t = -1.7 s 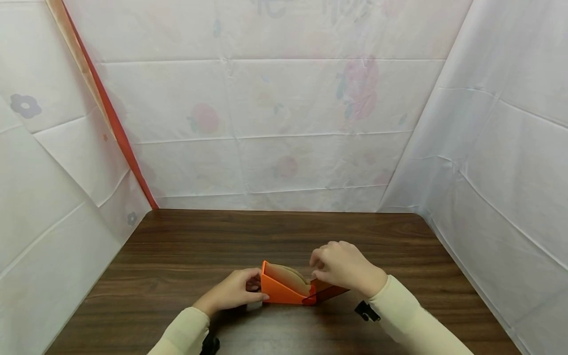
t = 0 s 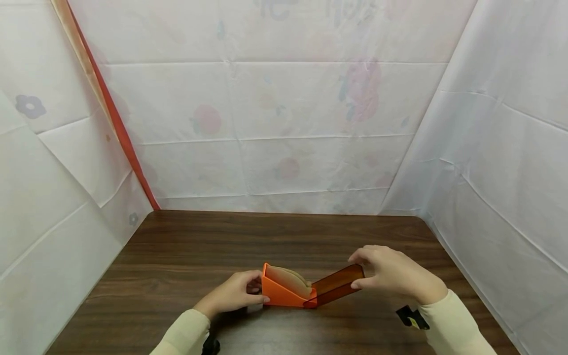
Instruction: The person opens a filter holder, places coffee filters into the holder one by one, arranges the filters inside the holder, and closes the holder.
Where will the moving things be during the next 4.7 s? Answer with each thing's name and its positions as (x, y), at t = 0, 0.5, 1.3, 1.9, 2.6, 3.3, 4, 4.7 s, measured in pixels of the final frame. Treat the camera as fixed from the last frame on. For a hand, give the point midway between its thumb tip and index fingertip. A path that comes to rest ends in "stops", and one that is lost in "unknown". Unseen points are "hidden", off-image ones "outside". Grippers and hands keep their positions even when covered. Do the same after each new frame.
translucent amber filter holder lid: (336, 285) (337, 285) (336, 284) (330, 282) (320, 280) (313, 279) (304, 278) (297, 278)
right hand: (343, 277) (348, 282) (344, 280) (332, 275) (315, 272) (301, 269) (291, 271) (281, 272)

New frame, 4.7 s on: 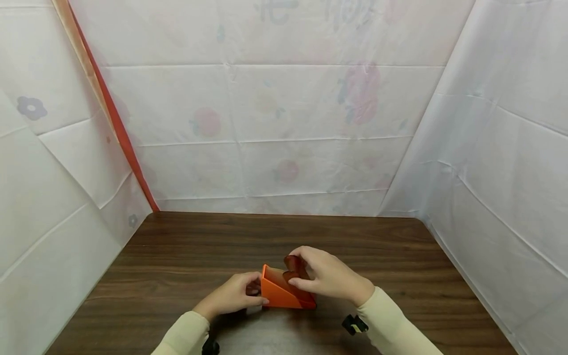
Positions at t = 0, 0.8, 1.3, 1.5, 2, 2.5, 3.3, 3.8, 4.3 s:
translucent amber filter holder lid: (297, 278) (293, 282) (290, 283) stops
right hand: (281, 272) (273, 275) (268, 277) (266, 278) (263, 280) (262, 281) (263, 279) (271, 279) (281, 281)

